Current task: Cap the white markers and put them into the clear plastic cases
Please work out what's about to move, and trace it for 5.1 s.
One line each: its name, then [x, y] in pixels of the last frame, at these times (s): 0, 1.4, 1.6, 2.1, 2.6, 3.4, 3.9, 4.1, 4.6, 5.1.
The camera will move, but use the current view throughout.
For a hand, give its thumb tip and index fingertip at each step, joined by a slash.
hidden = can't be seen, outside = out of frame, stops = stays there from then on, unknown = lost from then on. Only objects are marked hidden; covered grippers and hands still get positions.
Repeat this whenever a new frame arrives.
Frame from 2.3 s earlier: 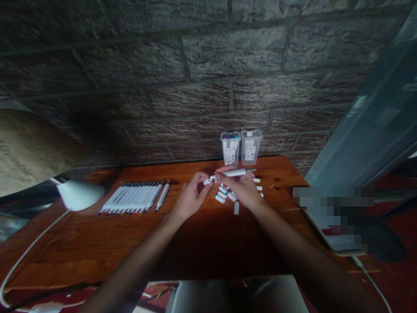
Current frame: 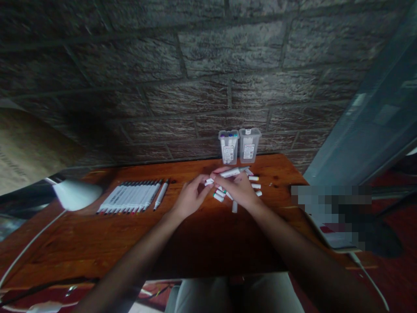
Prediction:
white marker: [231, 173] [236, 166] [237, 167] [236, 166] stops
left hand: [212, 186]/[213, 181] [215, 187]/[214, 181] [215, 187]/[213, 182] [213, 186]/[211, 182] [214, 186]/[212, 187] stops
right hand: [211, 175]/[213, 174] [224, 164]/[220, 171] [223, 163]/[220, 172] [224, 161]/[220, 170] [222, 164]/[220, 174] [223, 162]/[220, 171] [222, 164]/[218, 172] stops

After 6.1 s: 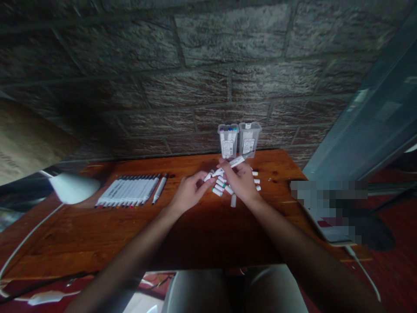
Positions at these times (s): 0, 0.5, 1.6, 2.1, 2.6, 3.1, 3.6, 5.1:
left hand: [214, 182]/[212, 182] [214, 182]/[213, 182] [213, 180]/[211, 179] [212, 179]/[210, 177] [213, 179]/[210, 177] [213, 180]/[212, 175] [213, 179]/[211, 174] [210, 178]/[209, 173]

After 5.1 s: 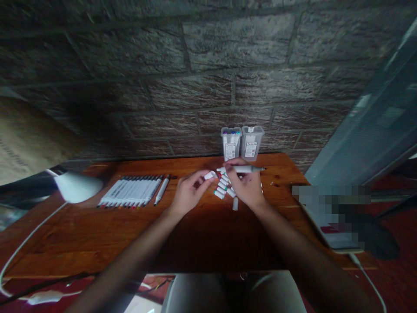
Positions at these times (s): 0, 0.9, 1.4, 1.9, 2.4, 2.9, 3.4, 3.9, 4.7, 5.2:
white marker: [242, 169] [243, 166] [239, 173] [235, 173] [241, 165] [238, 172] stops

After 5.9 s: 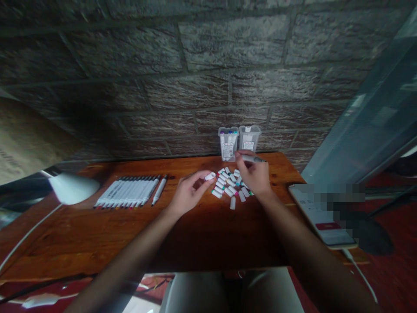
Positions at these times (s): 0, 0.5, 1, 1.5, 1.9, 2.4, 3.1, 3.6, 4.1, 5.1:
white marker: [250, 158] [237, 168] [243, 167] [239, 171] [232, 174] [252, 162] [253, 160] [245, 159] [239, 164] [237, 164]
left hand: [213, 182]/[213, 174] [212, 181]/[213, 173] [212, 182]/[213, 174] [213, 183]/[214, 175] [210, 179]/[211, 172] [212, 182]/[212, 173] [207, 176]/[205, 169] [207, 179]/[210, 177] [201, 179]/[207, 176] [211, 182]/[219, 175]
right hand: [237, 155]/[234, 154] [222, 169]/[218, 171] [226, 165]/[223, 167] [222, 170]/[220, 172] [217, 172]/[212, 172] [236, 156]/[233, 156] [238, 154]/[237, 154] [234, 154]/[231, 161] [229, 158]/[225, 167] [226, 159]/[227, 171]

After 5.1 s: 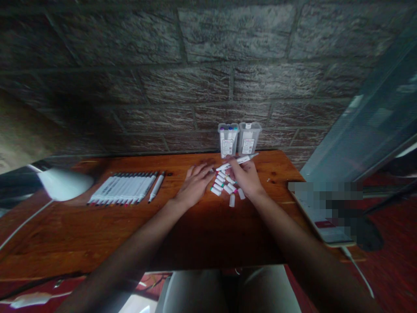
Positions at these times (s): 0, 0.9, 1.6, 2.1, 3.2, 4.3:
white marker: [237, 162] [241, 159] [238, 163] [232, 163] [233, 162] [228, 155]
white marker cap with reddish end: [212, 170] [206, 169] [211, 170] [211, 172] [217, 176] [225, 146]
left hand: [209, 180]/[218, 174] [208, 174]/[211, 164] [209, 172]/[203, 169] [213, 178]/[206, 174] [218, 185]/[214, 180] [203, 167]/[202, 175]
right hand: [226, 157]/[226, 169] [229, 154]/[227, 161] [225, 156]/[222, 164] [220, 160]/[220, 168] [217, 164]/[215, 174] [230, 154]/[221, 158]

